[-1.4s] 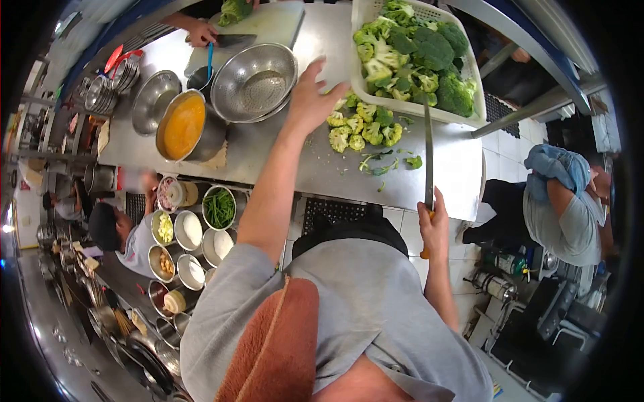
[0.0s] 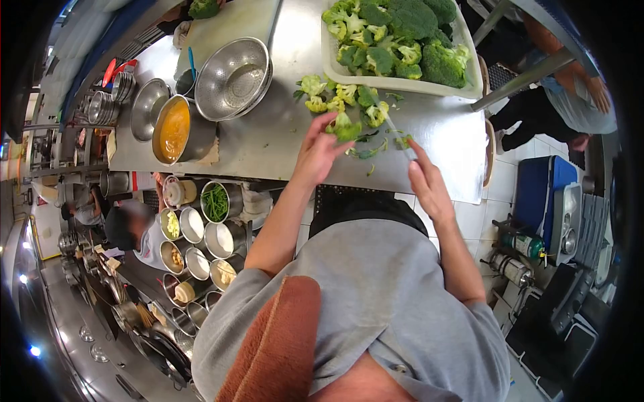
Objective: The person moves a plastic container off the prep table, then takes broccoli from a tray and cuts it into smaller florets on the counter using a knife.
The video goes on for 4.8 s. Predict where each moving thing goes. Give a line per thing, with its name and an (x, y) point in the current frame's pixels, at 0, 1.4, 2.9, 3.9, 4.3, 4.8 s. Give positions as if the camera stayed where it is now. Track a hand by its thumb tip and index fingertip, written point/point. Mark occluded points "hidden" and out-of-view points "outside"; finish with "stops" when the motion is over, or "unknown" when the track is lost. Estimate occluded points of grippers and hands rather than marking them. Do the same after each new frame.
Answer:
long knife with orange handle: (399, 139) (340, 77) (420, 73) (407, 81) (435, 87) (414, 91)
broccoli floret: (344, 128) (346, 157) (384, 116) (372, 101) stops
broccoli floret: (316, 105) (316, 105) (316, 105) (316, 105) (325, 107) (334, 110)
left hand: (333, 136)/(335, 113) (337, 156)/(345, 138) (385, 129)/(377, 113) (376, 139)/(370, 121) (349, 85)/(329, 59) (333, 118)/(326, 98)
right hand: (409, 164)/(410, 142) (354, 136)/(356, 95) (408, 128)/(425, 96) (383, 132)/(391, 126) (418, 135)/(416, 130) (408, 140)/(404, 131)

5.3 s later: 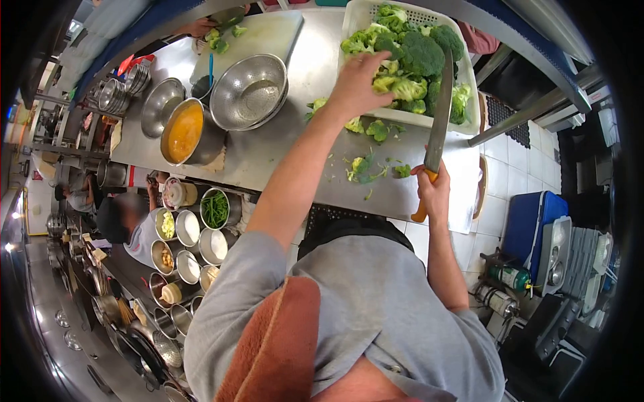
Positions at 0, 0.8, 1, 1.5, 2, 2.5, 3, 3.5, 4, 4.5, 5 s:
long knife with orange handle: (440, 126) (432, 128) (430, 131) (430, 135) (390, 119) (363, 92) (385, 133) (394, 96) (431, 101) (414, 108) (385, 89)
broccoli floret: (377, 131) (377, 131) (377, 131) (354, 132) (327, 133) (342, 153) (348, 157) (379, 166) hidden hidden hidden
broccoli floret: (354, 125) (346, 104) (361, 79) hidden hidden hidden hidden hidden hidden hidden hidden
broccoli floret: (319, 106) (319, 106) (319, 106) (319, 106) (319, 106) (319, 106) (319, 106) (319, 106) (316, 98) (312, 91) (326, 135)
left hand: (387, 86)/(384, 58) (338, 111)/(340, 97) (358, 94)/(362, 81) (381, 141)/(385, 136) (318, 133)/(320, 127) (337, 151)/(344, 141) (353, 163)/(349, 145) (377, 173)/(385, 149) (342, 83)/(339, 60) (324, 104)/(315, 87) (329, 148)/(317, 118)
right hand: (420, 174)/(423, 150) (419, 174)/(419, 150) (417, 176)/(417, 152) (414, 175)/(416, 165) (393, 174)/(396, 165) (358, 155)/(360, 137) (384, 149)/(385, 122) (392, 156)/(394, 147) (418, 145)/(422, 136) (410, 157)/(417, 143) (378, 149)/(381, 130)

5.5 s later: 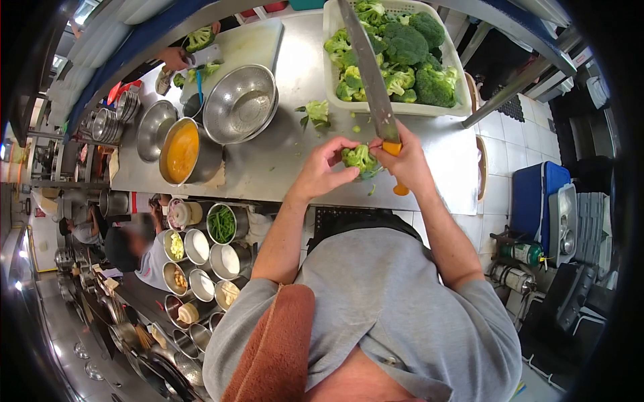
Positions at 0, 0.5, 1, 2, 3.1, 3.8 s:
long knife with orange handle: (374, 85) (404, 91) (430, 89) (434, 105) (473, 138) (442, 133)
large broccoli head: (436, 85) (436, 85) (436, 85) (436, 85) (440, 85) (310, 143)
broccoli floret: (360, 159) (377, 156) (375, 98) hidden hidden hidden
left hand: (356, 169)/(357, 147) (370, 156)/(379, 145) (369, 90)/(370, 83) (405, 164)/(408, 155) (451, 97)/(455, 50) (320, 164)/(297, 129)
right hand: (373, 150)/(376, 120) (390, 153)/(395, 128) (416, 138)/(421, 118) (428, 146)/(432, 132) (457, 173)/(465, 157) (440, 174)/(446, 151)

